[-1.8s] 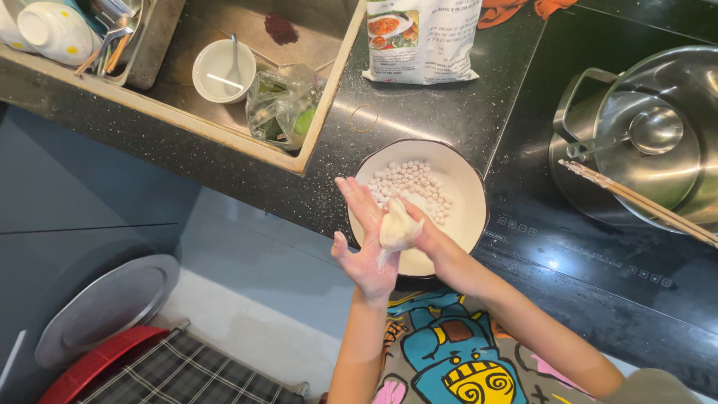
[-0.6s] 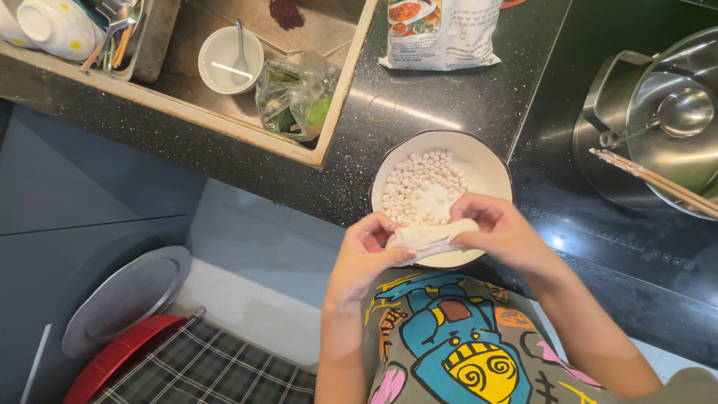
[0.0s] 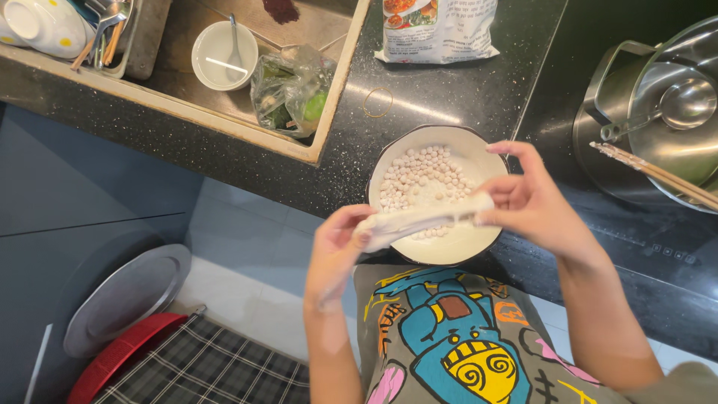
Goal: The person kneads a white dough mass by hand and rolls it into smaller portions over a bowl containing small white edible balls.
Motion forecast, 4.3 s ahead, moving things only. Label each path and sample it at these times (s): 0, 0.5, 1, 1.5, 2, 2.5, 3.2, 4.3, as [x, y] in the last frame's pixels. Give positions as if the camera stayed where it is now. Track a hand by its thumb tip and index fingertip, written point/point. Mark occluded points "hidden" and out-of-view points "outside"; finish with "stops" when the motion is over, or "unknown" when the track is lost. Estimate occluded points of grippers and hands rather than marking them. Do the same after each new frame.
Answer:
white dough lump: [424, 221] [417, 197] [395, 211] [402, 213] [388, 216] [331, 217] [364, 224] [366, 228]
pile of small white balls: [423, 180] [423, 180] [423, 180] [423, 180] [423, 180] [423, 180] [423, 180] [400, 190]
left hand: [370, 234]/[371, 214] [384, 216]/[410, 188] [390, 228]/[391, 198] [392, 227]/[397, 219] [383, 226]/[388, 218] [319, 226]/[325, 208] [351, 229]/[359, 214] [358, 237]/[361, 223]
right hand: [478, 217]/[483, 157] [416, 241]/[413, 231] [430, 242]/[433, 214] [439, 218]/[438, 215] [439, 212]/[433, 206] [460, 191]/[453, 186] [453, 189]/[447, 169] [426, 206]/[427, 173]

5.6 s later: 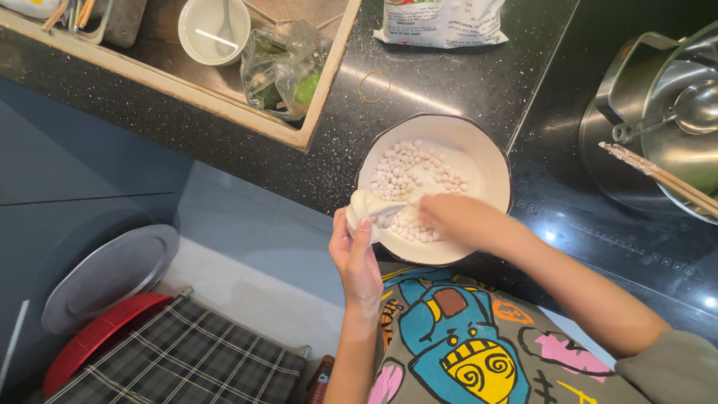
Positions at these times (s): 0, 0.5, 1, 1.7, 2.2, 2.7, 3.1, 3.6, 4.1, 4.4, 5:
pile of small white balls: [413, 180] [415, 183] [423, 184] [435, 205] [437, 191] [450, 189] [450, 178] [433, 189] [447, 171] [442, 190] [446, 163]
right hand: [423, 219]/[425, 216] [444, 237]/[427, 230] [436, 224]/[421, 217] [456, 203]/[451, 201] [438, 239]/[437, 225] [423, 239]/[408, 224] [431, 214]/[416, 210] [448, 186]/[433, 178] [429, 215]/[418, 217] [448, 171]/[434, 165] [431, 221]/[423, 193]

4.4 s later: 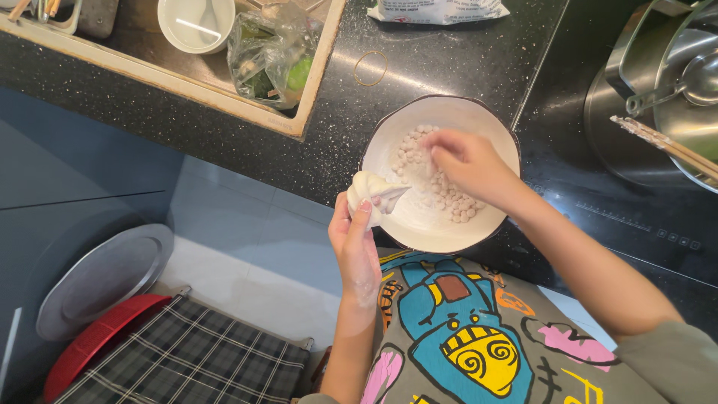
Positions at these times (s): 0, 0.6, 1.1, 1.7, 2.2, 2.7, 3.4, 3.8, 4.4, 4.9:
white dough lump: [374, 194] [375, 192] [375, 191] [396, 196] [434, 187] [432, 183] [412, 197] [402, 208] [412, 210] [411, 205]
pile of small white balls: [435, 176] [439, 148] [444, 154] [434, 147] stops
left hand: [364, 202]/[368, 189] [366, 200]/[368, 189] [364, 201]/[368, 189] [398, 207]/[394, 194] [437, 242]/[431, 197] [356, 232]/[362, 202] [368, 194]/[346, 172] [365, 195]/[353, 175] [370, 194]/[357, 176] [370, 196]/[356, 182]
right hand: [441, 157]/[427, 153] [426, 209]/[416, 181] [414, 209]/[415, 202] [437, 191]/[421, 153] [425, 209]/[422, 169] [431, 206]/[433, 166] [437, 219]/[412, 197] [425, 236]/[407, 198] [409, 209]/[419, 177] [420, 232]/[405, 189]

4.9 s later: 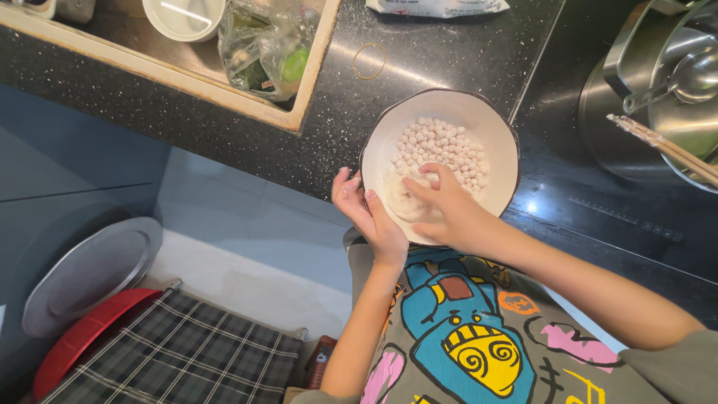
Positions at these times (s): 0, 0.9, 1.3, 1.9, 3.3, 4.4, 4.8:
white dough lump: [412, 202] [390, 158] [429, 213] [429, 205] [419, 171] [431, 182] [436, 180]
left hand: [371, 193]/[356, 179] [372, 185]/[361, 170] [371, 186]/[357, 173] [369, 185]/[360, 174] [372, 183]/[368, 176] [394, 172]/[412, 161] [416, 187]/[415, 167]
right hand: [420, 229]/[406, 186] [393, 176]/[386, 140] [435, 225]/[425, 208] [431, 213]/[439, 201] [429, 188]/[421, 173] [427, 181]/[450, 165] [424, 163]/[454, 182]

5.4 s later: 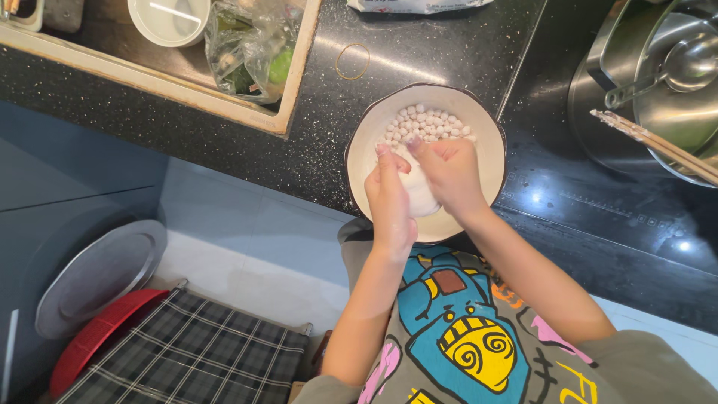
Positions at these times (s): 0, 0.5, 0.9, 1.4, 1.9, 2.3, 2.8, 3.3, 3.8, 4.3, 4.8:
white dough lump: [418, 191] [442, 196] [422, 189] [395, 176] [406, 183] [420, 207] [443, 205] [457, 189] [422, 177] [414, 190] [421, 205]
left hand: [377, 148]/[402, 174] [417, 177]/[414, 151] [405, 169]/[393, 134] [356, 164]/[368, 146] [371, 172]/[391, 167] [362, 156]/[389, 199] [392, 178]/[407, 138] [429, 169]/[402, 139] [383, 159]/[403, 149] [372, 163]/[402, 176] [388, 150]/[403, 194]
right hand: [414, 139]/[428, 179] [466, 131]/[415, 118] [438, 167]/[432, 195] [454, 164]/[431, 131] [419, 178]/[430, 198] [439, 148]/[433, 185] [462, 140]/[402, 138] [487, 146]/[454, 185] [489, 143]/[431, 152] [429, 178]/[445, 197] [427, 136]/[421, 151]

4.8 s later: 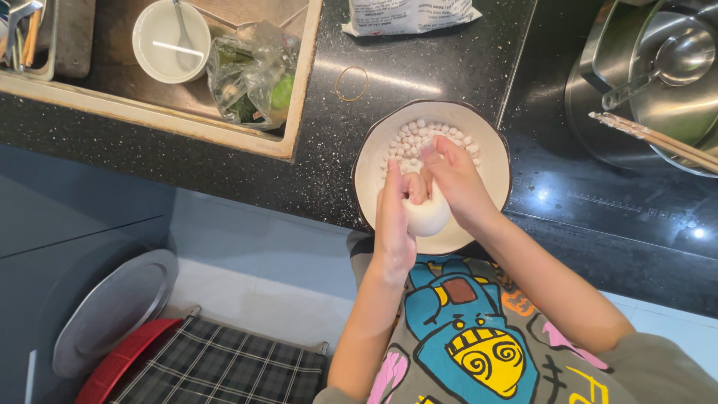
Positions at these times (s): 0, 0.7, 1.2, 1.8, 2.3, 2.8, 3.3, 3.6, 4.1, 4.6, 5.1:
white dough lump: [425, 213] [436, 223] [431, 215] [412, 226] [453, 238] [440, 233] [451, 237] [441, 243] [447, 242] [407, 256] [410, 240]
left hand: [389, 162]/[406, 204] [395, 195]/[364, 183] [468, 239]/[417, 189] [382, 231]/[390, 207] [452, 271]/[415, 218] [386, 197]/[404, 224] [431, 210]/[431, 199] [403, 201]/[400, 189] [411, 207]/[454, 202] [367, 213]/[388, 248] [363, 230]/[357, 195]
right hand: [427, 145]/[422, 160] [447, 175]/[427, 218] [481, 201]/[427, 176] [453, 255]/[423, 190] [491, 207]/[463, 217] [455, 168]/[460, 215] [469, 155]/[424, 161] [464, 192]/[412, 165] [447, 179]/[477, 139] [450, 195]/[425, 204] [423, 242]/[393, 203]

